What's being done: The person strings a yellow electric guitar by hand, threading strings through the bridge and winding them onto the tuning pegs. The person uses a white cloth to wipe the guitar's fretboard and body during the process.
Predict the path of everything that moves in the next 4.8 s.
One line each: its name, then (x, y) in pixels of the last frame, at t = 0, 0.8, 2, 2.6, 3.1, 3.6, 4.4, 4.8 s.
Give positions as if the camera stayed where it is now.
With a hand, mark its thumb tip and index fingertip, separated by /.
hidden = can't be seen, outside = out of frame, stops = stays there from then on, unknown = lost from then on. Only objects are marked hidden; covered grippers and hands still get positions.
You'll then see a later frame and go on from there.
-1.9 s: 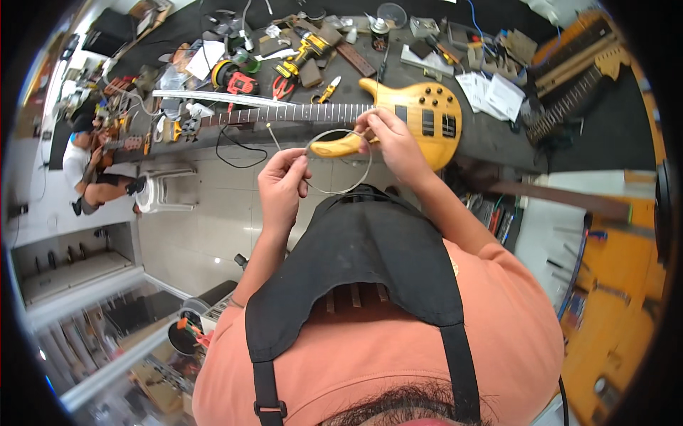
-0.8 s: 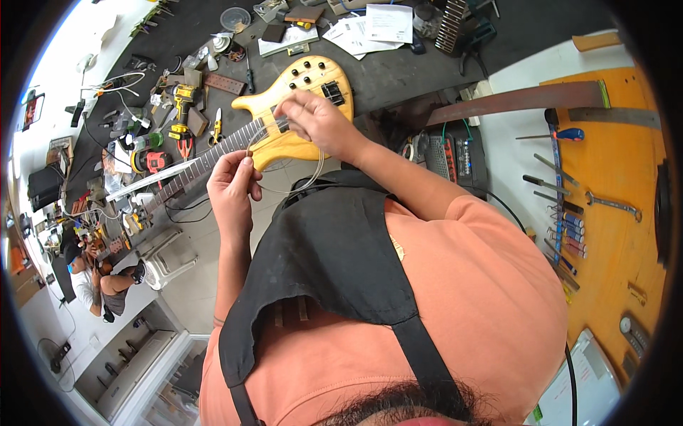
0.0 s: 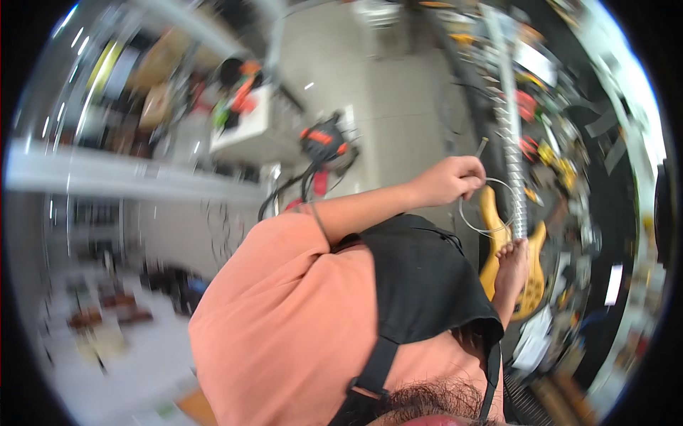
metal bass string: (491, 230) (345, 155) (286, 116) (300, 96) (341, 165) (405, 284) (455, 325) (483, 339)
left hand: (480, 183)/(480, 185) (312, 182)/(317, 181) (272, 130)/(278, 129) (382, 182)/(381, 185) (470, 209)/(467, 212) (381, 264)/(377, 269) (446, 302)/(442, 302) (479, 304)/(477, 302)
right hand: (526, 241)/(517, 239) (368, 165)/(371, 185) (300, 56)/(303, 62) (288, 100)/(296, 95) (289, 188)/(294, 192) (373, 226)/(378, 221) (477, 364)/(486, 359) (513, 364)/(519, 357)

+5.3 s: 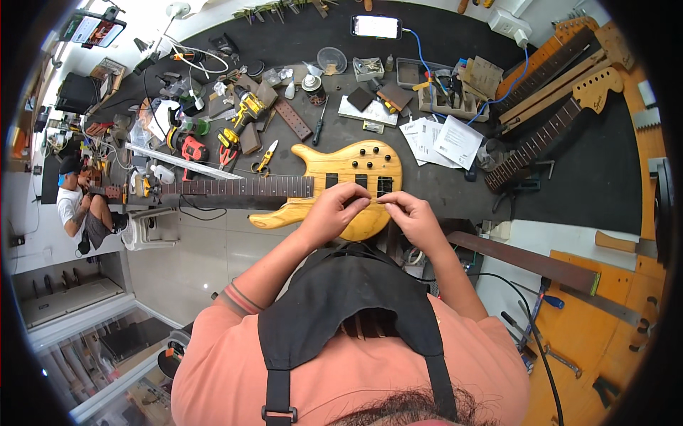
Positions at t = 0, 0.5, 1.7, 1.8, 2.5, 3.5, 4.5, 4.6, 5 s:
metal bass string: (375, 199) (364, 205) (339, 226) (339, 228) (385, 203) (390, 194) (393, 188) stops
left hand: (367, 203)/(367, 195) (356, 207)/(354, 205) (334, 227)/(331, 221) (333, 228)/(330, 222) (371, 210)/(374, 199) (372, 195)/(371, 192) stops
right hand: (389, 205)/(382, 201) (375, 211)/(373, 208) (349, 232)/(346, 227) (348, 233)/(345, 227) (400, 207)/(393, 204) (401, 194)/(397, 193) stops

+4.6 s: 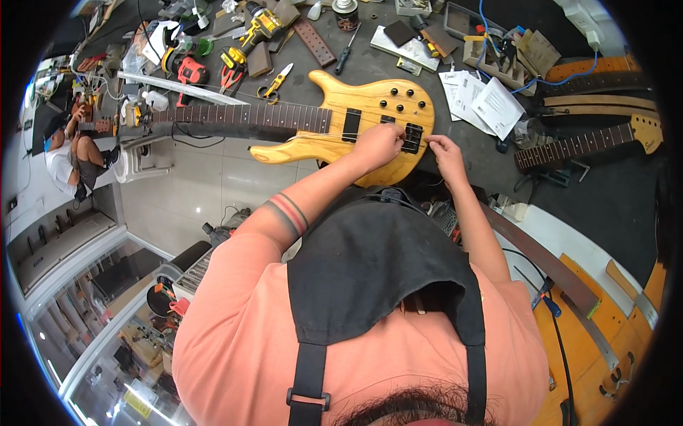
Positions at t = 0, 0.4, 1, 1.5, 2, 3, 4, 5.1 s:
metal bass string: (423, 140) (422, 142) (422, 140) (418, 146) (422, 141) (426, 148) (246, 146) (200, 131)
left hand: (401, 142)/(401, 139) (400, 141)/(401, 138) (403, 135)/(400, 133) (402, 136)/(399, 135) (408, 137)/(407, 136) (367, 128)/(363, 126) (108, 190)/(112, 192) (91, 161)/(95, 154)
right hand: (432, 143)/(427, 140) (431, 145)/(426, 142) (426, 137)/(430, 142) (423, 145)/(424, 148) (426, 143)/(428, 145) (429, 157)/(429, 155) (454, 175)/(456, 173) (436, 145)/(433, 154)

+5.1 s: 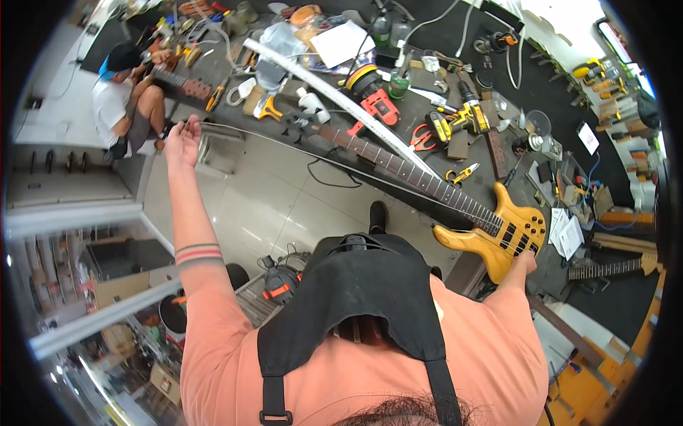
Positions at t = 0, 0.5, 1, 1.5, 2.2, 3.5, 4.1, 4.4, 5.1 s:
metal bass string: (347, 168) (384, 173) (398, 173) (406, 183) (410, 194) (365, 149) (360, 153) (364, 155) (370, 150)
yellow electric bass guitar: (512, 236) (512, 236) (512, 236) (512, 236) (512, 236) (510, 234) (505, 230) (500, 224) (502, 219)
left hand: (179, 124)/(187, 118) (231, 95)/(236, 96) (239, 91)/(233, 89) (468, 231)/(493, 207) (374, 184)/(372, 184) (294, 116)/(292, 120) (290, 129)/(288, 134) (292, 130)/(291, 135) (293, 127)/(294, 131)
right hand: (532, 254)/(524, 258) (515, 246)/(515, 245) (523, 240)/(519, 238) (492, 223)/(487, 218) (475, 206)/(469, 202) (377, 179)/(382, 187) (372, 179)/(377, 181) (365, 180)/(375, 180) (396, 176)/(400, 173)

